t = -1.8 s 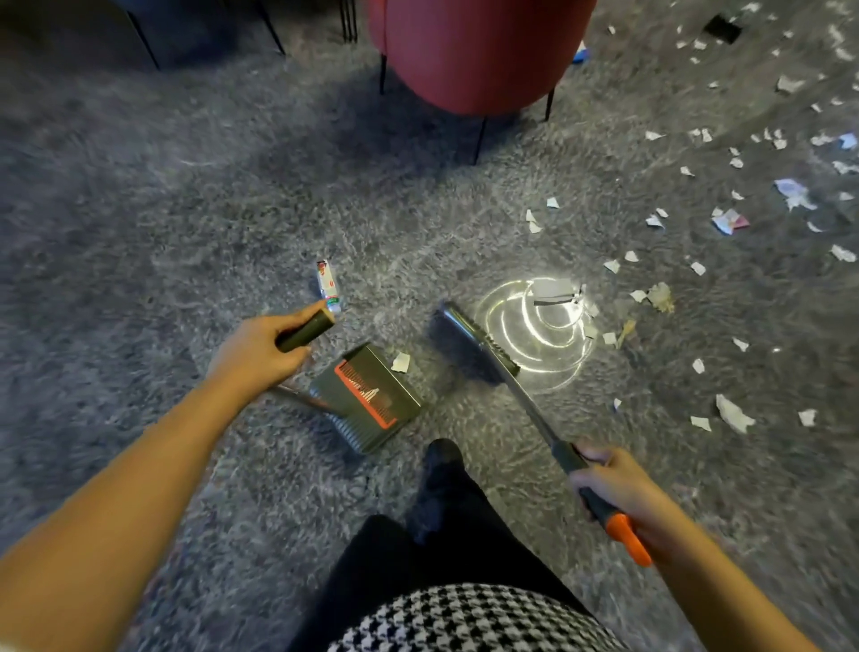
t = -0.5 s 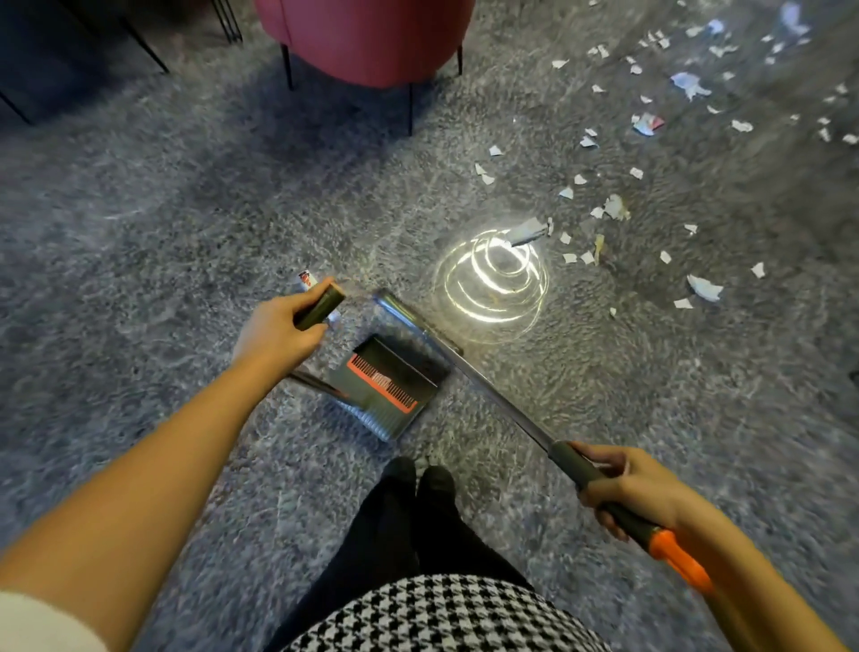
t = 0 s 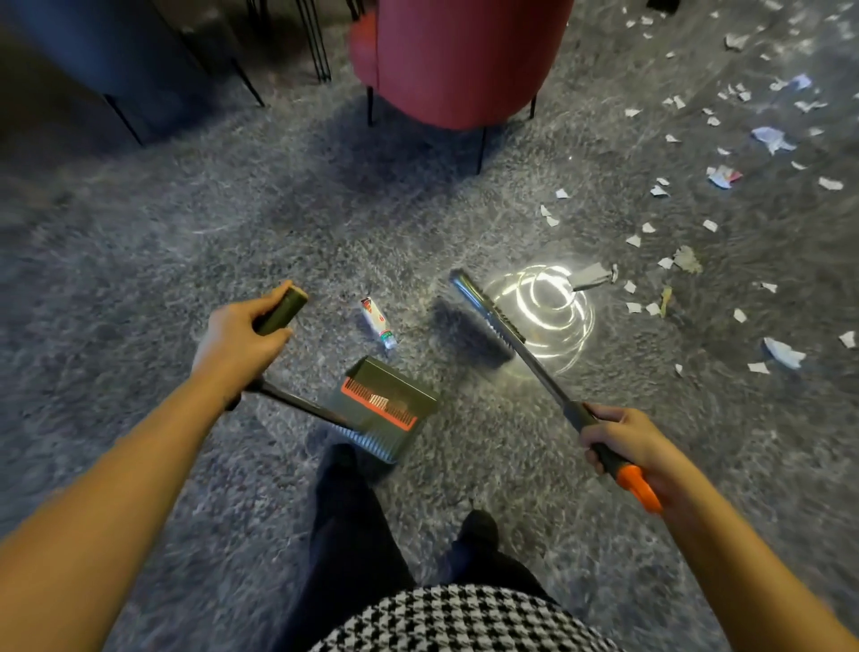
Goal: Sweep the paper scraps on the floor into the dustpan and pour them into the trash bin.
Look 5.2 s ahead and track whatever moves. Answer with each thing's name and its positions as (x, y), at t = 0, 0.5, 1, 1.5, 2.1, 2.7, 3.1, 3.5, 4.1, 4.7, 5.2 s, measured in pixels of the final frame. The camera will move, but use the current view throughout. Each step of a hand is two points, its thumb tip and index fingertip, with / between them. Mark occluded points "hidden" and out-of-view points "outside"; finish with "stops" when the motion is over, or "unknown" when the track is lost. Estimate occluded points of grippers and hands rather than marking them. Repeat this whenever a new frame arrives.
broom with orange-tipped handle: (540, 372) (391, 321) (340, 308) (346, 302) (514, 280) (721, 268) (764, 217) (776, 194) (719, 201) (697, 192) (721, 177)
long-handled dustpan with orange comb: (380, 409) (255, 307) (256, 278) (263, 273) (415, 232) (585, 183) (617, 150) (646, 127) (658, 126) (655, 133) (665, 127)
small colorful carton: (377, 323) (377, 323) (279, 255) (344, 241) (425, 223) (597, 179) (629, 147) (658, 125) (669, 124) (666, 129) hidden
large white paper piece: (589, 277) (589, 277) (589, 277) (589, 277) (589, 277) (589, 277) (589, 277) (589, 277) (589, 277) (674, 146) (680, 130)
left hand: (287, 328)/(281, 283) (216, 241)/(223, 202) (233, 212)/(246, 174) (232, 209)/(243, 171) (394, 160)/(418, 124) (577, 109)/(603, 83) (612, 96)/(639, 76) (640, 79)/(668, 59) (668, 74)/(699, 57) (671, 74)/(697, 55) (679, 78)/(709, 57)
right hand: (579, 446)/(562, 419) (405, 379)/(399, 368) (359, 369)/(355, 360) (366, 366)/(372, 337) (512, 348)/(526, 322) (704, 316)/(716, 306) (744, 249)/(745, 249) (756, 219)/(753, 223) (708, 228)/(715, 228) (713, 226)/(707, 222) (742, 213)/(735, 203)

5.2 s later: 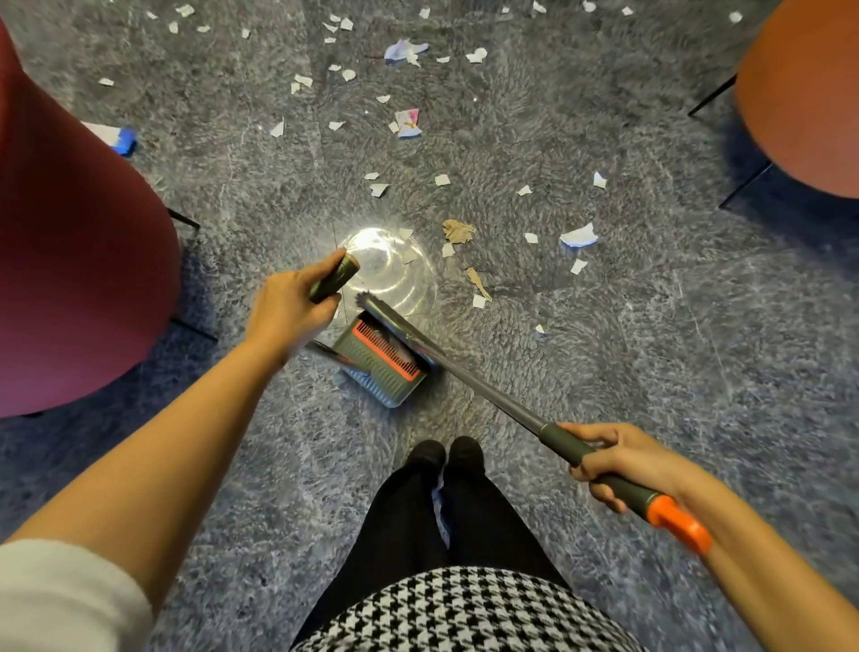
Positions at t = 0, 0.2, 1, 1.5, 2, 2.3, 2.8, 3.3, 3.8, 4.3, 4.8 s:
broom with orange-tipped handle: (499, 399) (511, 392) (560, 344) (553, 396) (593, 376) (581, 384) (535, 404) (605, 377) (696, 318) (706, 231) (661, 296)
long-handled dustpan with orange comb: (383, 360) (386, 355) (418, 335) (432, 328) (437, 329) (436, 331) (432, 339) (465, 330) (528, 281) (536, 262) (521, 283)
large white paper piece: (399, 348) (397, 339) (430, 323) hidden hidden hidden hidden hidden hidden hidden hidden
narrow brown paper strip: (476, 281) (476, 281) (476, 281) (467, 290) (442, 314) (446, 321) (443, 326) (472, 315) (533, 268) (539, 248) (528, 271)
blue-edged white paper scrap: (578, 237) (578, 237) (578, 237) (578, 237) (578, 237) (578, 237) (578, 237) (578, 237) (578, 237) (578, 237) (620, 225)
small white paper scrap: (578, 266) (578, 266) (578, 266) (578, 266) (578, 266) (578, 266) (578, 266) (578, 266) (578, 266) (578, 266) (633, 238)
left hand: (335, 295)/(338, 247) (330, 294)/(333, 244) (389, 257)/(403, 213) (415, 235)/(429, 192) (399, 249)/(415, 203) (406, 269)/(432, 229) (404, 267)/(430, 229) (433, 249)/(453, 209) (471, 211)/(488, 164) (463, 214)/(479, 165) (456, 232)/(474, 183)
right hand: (576, 476)/(543, 427) (584, 473)/(554, 421) (584, 406)/(571, 380) (627, 483)/(592, 436) (660, 480)/(636, 421) (618, 470)/(605, 427) (580, 487)/(563, 436) (641, 471)/(632, 417) (716, 391)/(718, 359) (715, 279)/(707, 268) (670, 351)/(659, 336)

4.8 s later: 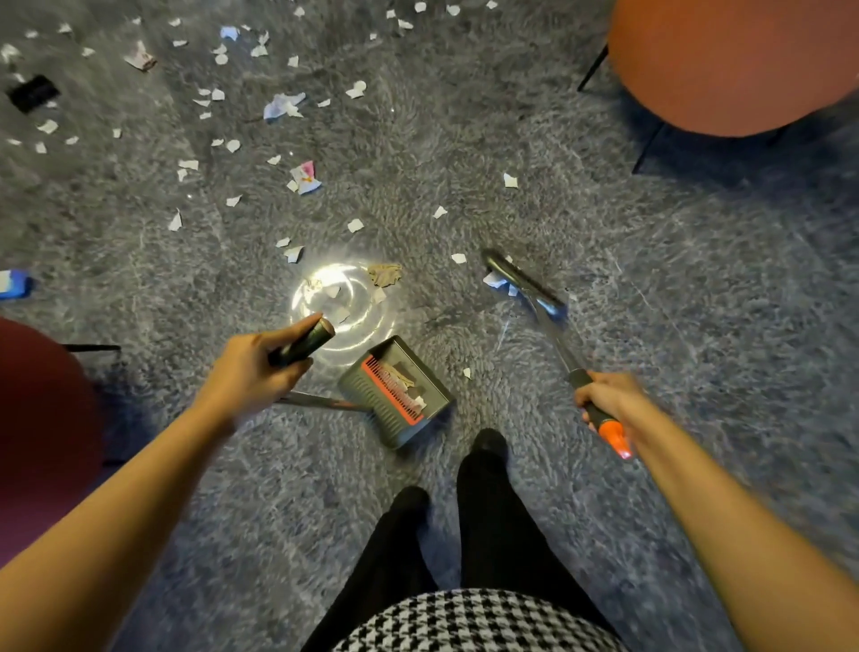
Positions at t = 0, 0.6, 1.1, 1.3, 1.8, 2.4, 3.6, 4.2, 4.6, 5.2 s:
broom with orange-tipped handle: (557, 344) (509, 490) (481, 556) (479, 566) (488, 542) (498, 509) (620, 117) (588, 179) (582, 225) (594, 215)
long-handled dustpan with orange comb: (395, 393) (366, 446) (372, 456) (366, 460) (364, 460) (366, 434) (490, 187) (473, 177) (466, 190) (463, 195)
narrow brown paper strip: (399, 376) (376, 432) hidden hidden hidden hidden hidden hidden hidden hidden
blue-edged white paper scrap: (497, 280) (465, 349) (413, 385) (413, 383) (412, 379) (405, 368) (435, 274) (434, 273) (433, 270) hidden
small white paper scrap: (513, 290) (460, 397) hidden hidden hidden hidden hidden hidden hidden hidden
small white paper scrap: (458, 258) (458, 258) (458, 258) (458, 258) (458, 258) (458, 258) (458, 258) (458, 258) (485, 168) hidden
left hand: (307, 361)/(309, 306) (338, 368)/(354, 322) (346, 364)/(362, 317) (337, 376)/(353, 328) (337, 376)/(355, 330) (328, 349)/(346, 303) (442, 138)/(435, 98) (428, 123)/(422, 84) (435, 128)/(435, 88) (437, 127)/(436, 87)
right hand: (578, 405)/(567, 387) (529, 594)/(524, 561) outside/(502, 617) outside/(512, 615) outside/(510, 585) (551, 625)/(533, 549) (639, 163)/(637, 151) (624, 219)/(606, 210) (634, 267)/(606, 254) (658, 263)/(629, 238)

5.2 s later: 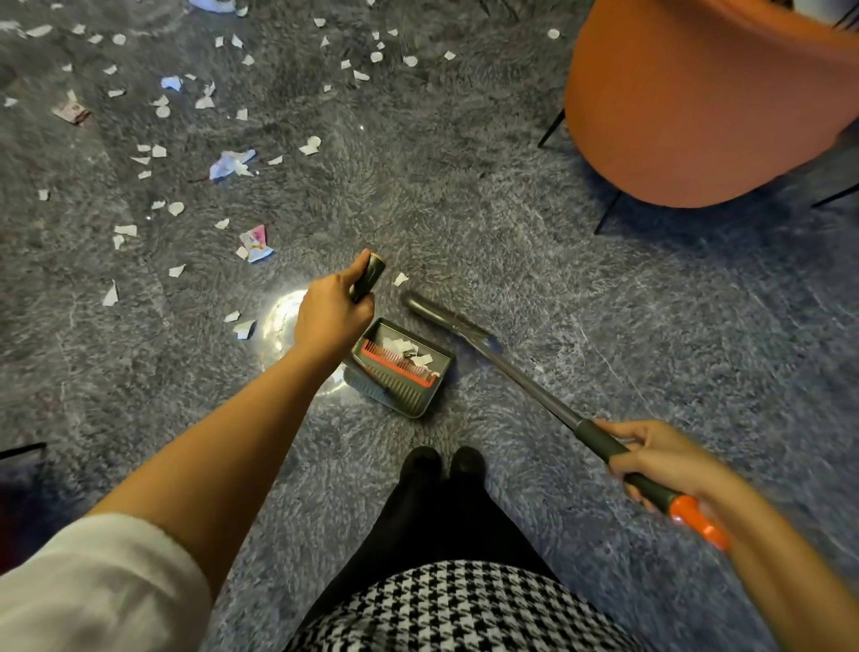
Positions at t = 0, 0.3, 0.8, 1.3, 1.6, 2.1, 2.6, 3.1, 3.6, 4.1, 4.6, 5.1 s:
broom with orange-tipped handle: (542, 397) (523, 402) (537, 319) (547, 204) (537, 211) (542, 238) (544, 222) (541, 233) (487, 209) (454, 298) (482, 355) (511, 381)
long-handled dustpan with orange comb: (399, 368) (394, 366) (399, 333) (446, 260) (447, 252) (435, 268) (428, 267) (431, 266) (450, 301) (433, 432) (414, 459) (418, 475)
crumpled brown paper: (341, 353) (341, 353) (341, 353) (341, 353) (341, 353) (341, 353) (341, 353) (341, 353) (341, 353) (341, 353) (398, 405) (408, 427)
left hand: (365, 296)/(363, 249) (368, 294)/(365, 248) (357, 270)/(344, 230) (394, 215)/(370, 178) (383, 211)/(357, 177) (375, 211)/(350, 177) (372, 211)/(349, 175) (376, 223)/(353, 183) (369, 331)/(323, 301) (371, 474)/(317, 464) (324, 472)/(275, 451) (320, 477)/(274, 454)
right hand: (611, 475)/(581, 426) (582, 467)/(555, 427) (593, 375)/(568, 334) (598, 230)/(573, 216) (588, 236)/(562, 229) (613, 252)/(576, 246) (615, 241)/(576, 229) (615, 244)/(572, 232) (545, 223)/(519, 224) (502, 302)/(499, 301) (549, 348)/(539, 353) (592, 350)/(548, 361)

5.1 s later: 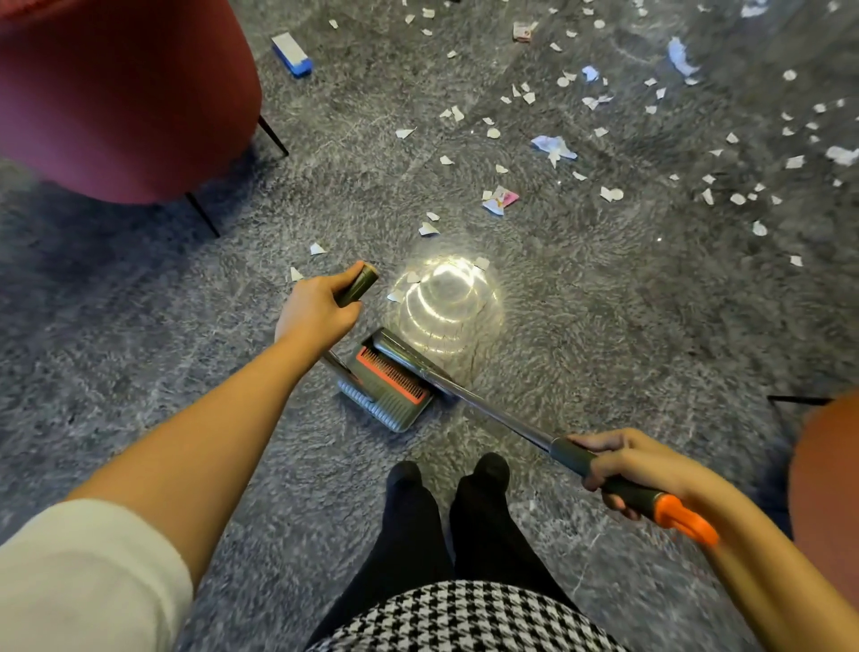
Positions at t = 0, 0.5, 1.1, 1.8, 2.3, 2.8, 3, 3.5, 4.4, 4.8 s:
broom with orange-tipped handle: (510, 422) (519, 409) (519, 395) (522, 228) (494, 184) (489, 246) (487, 278) (497, 301) (487, 310) (507, 290)
long-handled dustpan with orange comb: (389, 382) (392, 383) (386, 383) (383, 293) (390, 244) (388, 255) (388, 261) (379, 277) (381, 308) (376, 309)
crumpled brown paper: (423, 356) (410, 371) (405, 371) (396, 291) (400, 249) (403, 261) (402, 267) (401, 281) (398, 309) (391, 310)
bluish-white paper scrap: (427, 229) (427, 229) (427, 229) (427, 229) (427, 229) (413, 211) (402, 219) (376, 240) stops
left hand: (355, 301)/(358, 259) (356, 304)/(356, 260) (351, 309)/(355, 263) (328, 251)/(317, 207) (325, 217)/(306, 179) (354, 199)/(351, 159) (350, 199)/(347, 161) (335, 208)/(328, 169) (335, 250)/(339, 206) (318, 251)/(317, 208)
right hand: (585, 485)/(548, 449) (566, 477)/(541, 443) (578, 468)/(551, 417) (554, 275)/(542, 267) (521, 222)/(517, 216) (533, 285)/(520, 272) (535, 314)/(525, 296) (573, 351)/(542, 318) (537, 346)/(514, 331) (555, 339)/(533, 310)

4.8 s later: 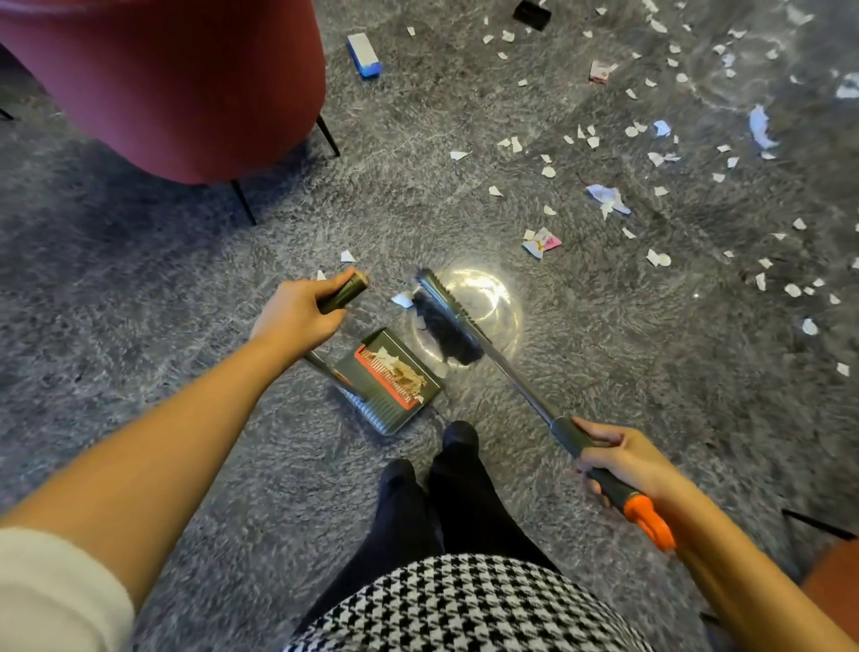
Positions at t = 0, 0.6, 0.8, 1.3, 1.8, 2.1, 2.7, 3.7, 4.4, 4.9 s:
broom with orange-tipped handle: (530, 395) (484, 357) (480, 385) (497, 408) (518, 431) (551, 469) (538, 562) (534, 610) (550, 569) (530, 565)
long-handled dustpan with orange comb: (388, 380) (361, 363) (360, 362) (352, 377) (349, 409) (373, 436) (406, 468) (396, 479) (404, 472) (415, 473)
crumpled brown paper: (404, 374) (376, 353) (375, 352) (371, 376) (367, 403) (392, 432) (423, 466) (416, 479) (422, 471) (434, 470)
left hand: (341, 310)/(349, 265) (304, 285)/(297, 246) (306, 281)/(298, 240) (301, 295)/(289, 255) (290, 341)/(297, 293) (314, 376)/(322, 327) (380, 384)/(401, 339) (379, 384)/(397, 340) (386, 380)/(377, 357) (387, 386)/(377, 378)
right hand: (571, 467)/(554, 424) (512, 424)/(500, 402) (528, 448)/(514, 405) (575, 483)/(545, 423) (553, 502)/(548, 453) (577, 551)/(575, 504) outside outside outside/(582, 612) outside/(542, 613)

